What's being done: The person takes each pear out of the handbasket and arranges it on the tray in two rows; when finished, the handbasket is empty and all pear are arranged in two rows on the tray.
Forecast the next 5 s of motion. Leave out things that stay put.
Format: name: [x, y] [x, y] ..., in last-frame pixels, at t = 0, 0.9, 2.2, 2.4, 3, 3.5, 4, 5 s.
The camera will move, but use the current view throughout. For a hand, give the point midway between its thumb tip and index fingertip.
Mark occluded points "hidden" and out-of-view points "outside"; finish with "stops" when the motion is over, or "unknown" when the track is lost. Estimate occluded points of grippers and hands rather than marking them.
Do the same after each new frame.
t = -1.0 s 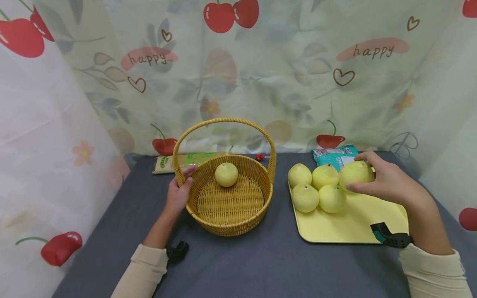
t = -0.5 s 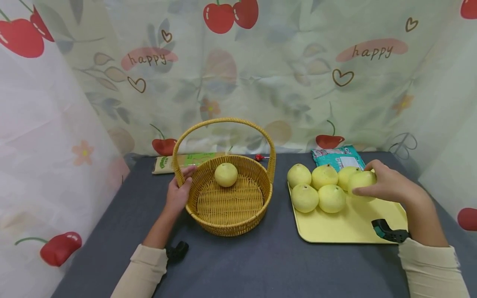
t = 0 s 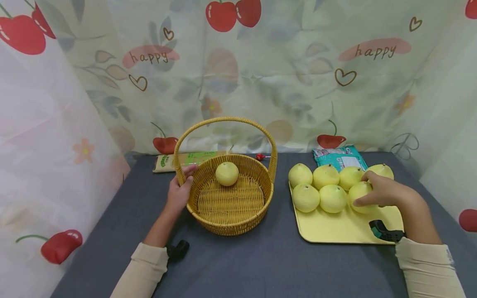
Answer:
right hand: [353, 192] [351, 195] [354, 192] [348, 185] [302, 187] [253, 189] [236, 176] [228, 171]

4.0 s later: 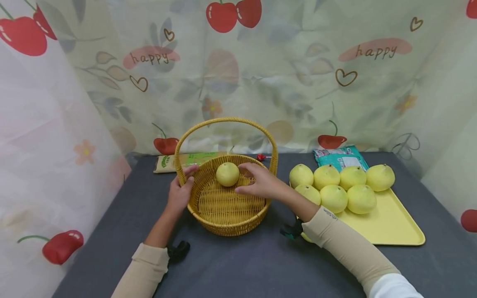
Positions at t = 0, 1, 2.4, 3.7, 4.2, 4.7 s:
round yellow pear: [227, 174] [228, 175] [231, 186] [283, 183] [309, 181] [352, 174]
right hand: [237, 177] [229, 171] [228, 181] [281, 178] [306, 175] [348, 167]

